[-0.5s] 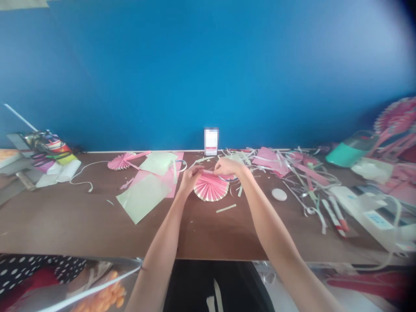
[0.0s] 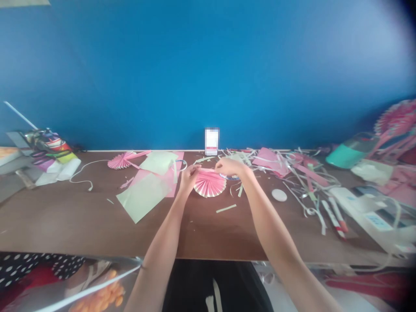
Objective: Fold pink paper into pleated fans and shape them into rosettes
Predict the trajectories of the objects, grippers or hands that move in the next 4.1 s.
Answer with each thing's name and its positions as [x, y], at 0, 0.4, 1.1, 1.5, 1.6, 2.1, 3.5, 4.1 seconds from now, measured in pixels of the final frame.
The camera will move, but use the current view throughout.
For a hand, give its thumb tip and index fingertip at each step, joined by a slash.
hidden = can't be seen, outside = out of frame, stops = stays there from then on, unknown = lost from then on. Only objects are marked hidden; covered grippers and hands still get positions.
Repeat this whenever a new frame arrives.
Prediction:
pink pleated paper fan: [209, 183] [208, 180] [210, 180] [210, 179] [210, 179] [210, 178] [216, 184] [218, 186]
left hand: [199, 169]/[201, 166] [197, 168]/[198, 165] [198, 168]/[199, 165] [197, 168]/[198, 164] [196, 168]/[198, 164] [197, 168]/[198, 164] [212, 174]/[212, 175] [214, 173]/[210, 178]

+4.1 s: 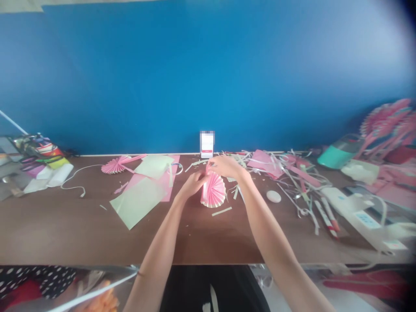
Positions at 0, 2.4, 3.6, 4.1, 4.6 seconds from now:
pink pleated paper fan: [213, 189] [203, 189] [206, 188] [205, 189] [203, 185]
left hand: [209, 176]/[205, 181] [195, 171]/[198, 176] [198, 171]/[200, 172] [197, 171]/[199, 175] [190, 170]/[192, 174]
right hand: [211, 167]/[209, 168] [231, 146]/[224, 141] [206, 175]/[205, 174] [214, 172]/[212, 175] [213, 180]/[214, 186]

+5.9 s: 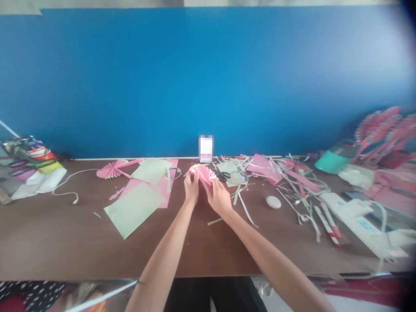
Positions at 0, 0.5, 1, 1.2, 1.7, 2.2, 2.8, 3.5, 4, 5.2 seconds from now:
pink pleated paper fan: [204, 176] [204, 175] [194, 191] [195, 198] [206, 204] [212, 205] stops
white tape backing strip: hidden hidden hidden [189, 197] [203, 202] [213, 201] [212, 203] stops
right hand: [209, 187]/[208, 185] [208, 188]/[207, 188] [202, 194]/[199, 188] [201, 193]/[198, 187] [209, 185]/[209, 182] [213, 184]/[211, 182] [213, 185]/[211, 182] [213, 185]/[210, 178] stops

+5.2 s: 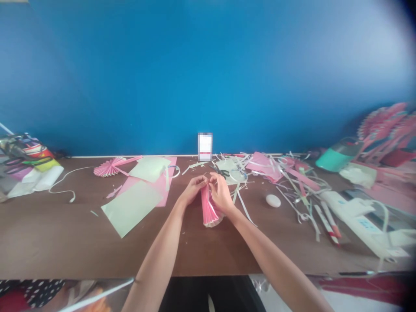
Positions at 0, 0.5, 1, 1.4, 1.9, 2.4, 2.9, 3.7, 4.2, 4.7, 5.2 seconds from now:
pink pleated paper fan: [211, 206] [211, 207] [211, 206] [210, 206] [210, 204] [211, 203] [210, 193] [204, 178] [205, 177] [209, 183] [212, 182]
white tape backing strip: [212, 204] [214, 206] [213, 206] [213, 206] [211, 197] [213, 196] [215, 180] [233, 183] [224, 197] [227, 203] [228, 202]
left hand: [208, 182]/[208, 184] [209, 182]/[209, 185] [208, 182]/[208, 184] [208, 180]/[208, 182] [208, 180]/[211, 178] [208, 180]/[212, 176] [200, 175]/[201, 175] [188, 170]/[186, 169] [188, 171]/[187, 173] [197, 173]/[196, 171] [205, 177]/[201, 171]
right hand: [212, 184]/[210, 174] [213, 183]/[210, 172] [214, 184]/[209, 174] [214, 183]/[210, 176] [214, 184]/[210, 178] [212, 183]/[208, 183] [221, 178]/[219, 180] [236, 180]/[232, 169] [216, 181]/[222, 165] [218, 178]/[223, 167] [225, 174]/[231, 167]

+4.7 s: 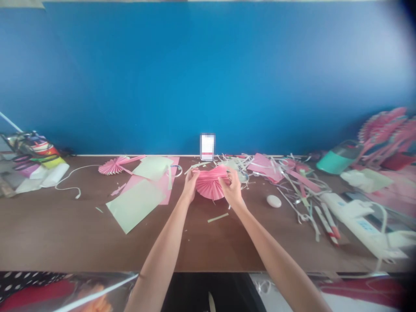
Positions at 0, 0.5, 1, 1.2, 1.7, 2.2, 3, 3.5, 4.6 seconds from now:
pink pleated paper fan: [211, 183] [215, 182] [215, 183] [216, 182] [213, 184] [211, 191] [211, 194] stops
left hand: [200, 172]/[198, 171] [207, 177]/[203, 171] [209, 178]/[206, 170] [209, 178]/[203, 164] [206, 175]/[205, 173] [208, 180]/[204, 171] [209, 185]/[204, 174] [210, 187]/[206, 175] [210, 182]/[211, 176]
right hand: [221, 178]/[226, 167] [227, 174]/[233, 168] [220, 179]/[229, 165] [222, 178]/[229, 168] [218, 181]/[221, 179] [216, 188]/[216, 184] [215, 183]/[220, 187] [214, 184]/[218, 188] [218, 184]/[223, 186]

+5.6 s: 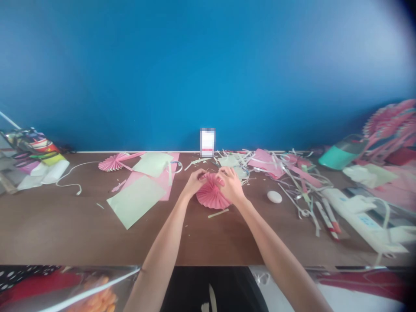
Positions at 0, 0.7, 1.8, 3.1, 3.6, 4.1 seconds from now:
left hand: [209, 177]/[209, 178] [209, 179]/[210, 176] [202, 184]/[205, 186] [204, 185]/[209, 186] [202, 185]/[207, 185] [207, 184]/[212, 182]

